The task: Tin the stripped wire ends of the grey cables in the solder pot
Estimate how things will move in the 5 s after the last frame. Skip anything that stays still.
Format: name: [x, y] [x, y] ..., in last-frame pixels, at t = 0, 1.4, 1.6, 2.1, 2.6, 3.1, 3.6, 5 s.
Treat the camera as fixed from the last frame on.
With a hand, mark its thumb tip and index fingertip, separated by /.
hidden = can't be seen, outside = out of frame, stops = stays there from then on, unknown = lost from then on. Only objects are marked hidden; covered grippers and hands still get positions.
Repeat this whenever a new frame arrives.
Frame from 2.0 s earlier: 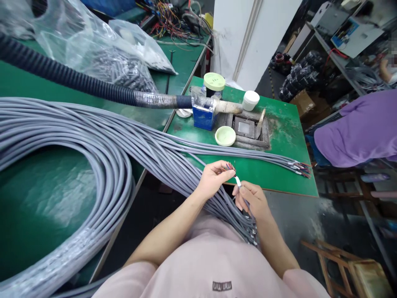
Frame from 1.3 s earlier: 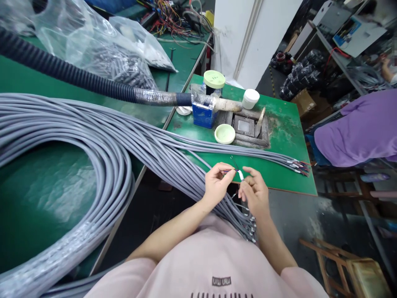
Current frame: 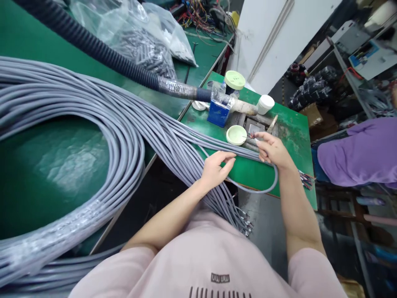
grey cable with stripped wire ends: [267, 190] [269, 170] [270, 169] [269, 170] [271, 184] [261, 214] [253, 187] [253, 202]
left hand: [234, 160]/[236, 157] [237, 163]/[239, 163] [237, 163]/[239, 162] [237, 163]/[239, 162] [237, 163]/[239, 162] [253, 172]/[256, 171] [254, 174]/[251, 177] [244, 164]/[240, 165]
right hand: [256, 143]/[252, 137] [263, 132]/[262, 128] [262, 132]/[260, 129] [261, 133]/[259, 129] [269, 141]/[267, 136] [259, 174]/[265, 157] [246, 184]/[252, 165] [251, 189]/[244, 191]

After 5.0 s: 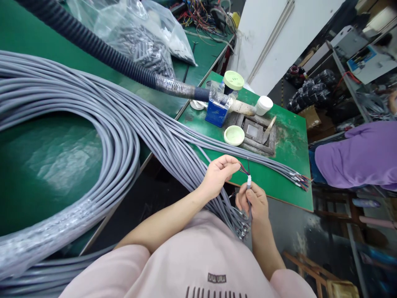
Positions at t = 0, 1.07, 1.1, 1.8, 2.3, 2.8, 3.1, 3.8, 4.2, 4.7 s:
grey cable with stripped wire ends: [249, 203] [253, 205] [253, 205] [264, 175] [262, 166] [259, 162] [261, 160] [269, 161] [268, 161] [272, 174]
right hand: [247, 190]/[240, 192] [251, 180]/[244, 176] [251, 179]/[244, 174] [252, 142]/[247, 136] [244, 138]/[240, 137] [240, 137]/[240, 137] [246, 134]/[243, 132] [266, 130]/[264, 128] [264, 130]/[264, 129] [267, 134]/[263, 133]

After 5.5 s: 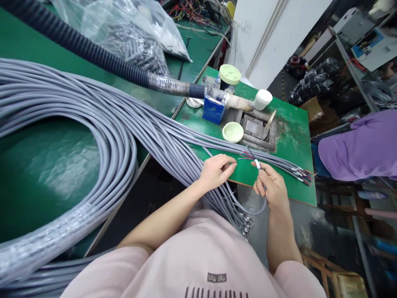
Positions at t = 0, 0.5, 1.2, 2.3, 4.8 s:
grey cable with stripped wire ends: [259, 210] [260, 211] [251, 211] [252, 214] [244, 210]
left hand: [235, 165]/[236, 165] [235, 166]/[236, 164] [244, 161]/[241, 162] [243, 169]/[244, 161] [254, 181]/[245, 181]
right hand: [259, 170]/[252, 163] [258, 174]/[251, 166] [250, 178]/[244, 171] [248, 180]/[241, 173] [244, 188]/[243, 199]

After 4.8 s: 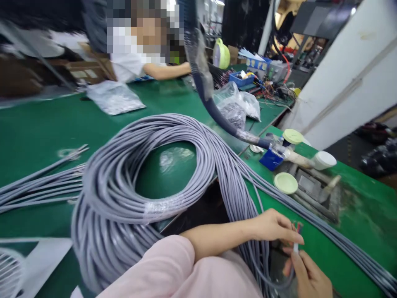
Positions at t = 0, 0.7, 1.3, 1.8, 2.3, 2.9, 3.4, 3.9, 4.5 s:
grey cable with stripped wire ends: [288, 280] [288, 284] [289, 280] [293, 273] [292, 263] [301, 237] [300, 226] [300, 227] [316, 226]
left hand: [307, 245]/[293, 242] [296, 226]/[293, 228] [295, 224]/[291, 227] [302, 236]/[294, 238] [299, 230]/[294, 231] [286, 214]/[287, 214] [287, 215]/[288, 216] [284, 214]/[285, 214] [283, 214]/[284, 214]
right hand: [290, 249]/[287, 264] [297, 249]/[285, 248] [297, 248]/[287, 243] [304, 240]/[295, 234] [305, 238]/[293, 236] [296, 187]/[299, 199] [285, 179]/[286, 182] [288, 179]/[289, 183] [313, 185]/[314, 189]

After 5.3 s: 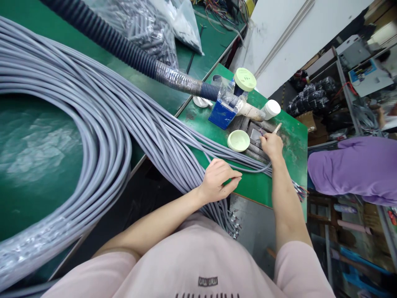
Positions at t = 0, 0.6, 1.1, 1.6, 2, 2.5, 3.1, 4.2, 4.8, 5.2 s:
grey cable with stripped wire ends: [262, 170] [264, 170] [272, 215] [250, 222] [250, 217] [249, 219] [246, 226] [246, 221] [245, 215] [244, 211]
left hand: [238, 178]/[241, 177] [239, 178]/[241, 177] [238, 195]/[237, 197] [252, 190]/[250, 186] [249, 192]/[250, 188] [256, 197]/[255, 198] [258, 208]/[254, 208] [251, 189]/[251, 190] [253, 193]/[247, 191] [252, 195]/[246, 195]
right hand: [261, 137]/[262, 140] [264, 137]/[264, 142] [282, 175]/[280, 190] [254, 186]/[252, 201] [255, 193]/[252, 181] [257, 194]/[252, 185] [274, 180]/[270, 185] [260, 197]/[259, 191] [259, 187]/[257, 189] [252, 179]/[254, 185]

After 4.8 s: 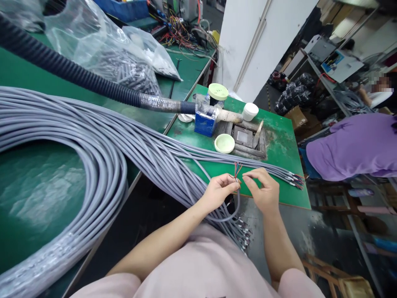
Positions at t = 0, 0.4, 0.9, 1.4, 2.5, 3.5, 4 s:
grey cable with stripped wire ends: [238, 207] [236, 203] [236, 205] [242, 207] [256, 152] [266, 139] [249, 133]
left hand: [240, 184]/[237, 185] [242, 187]/[237, 189] [238, 181]/[235, 183] [232, 172]/[236, 170] [243, 192]/[242, 191] stops
right hand: [245, 178]/[243, 179] [238, 171]/[241, 177] [245, 173]/[243, 170] [238, 190]/[235, 180] [236, 129]/[234, 130] [249, 120]/[246, 122] [258, 122]/[255, 124]

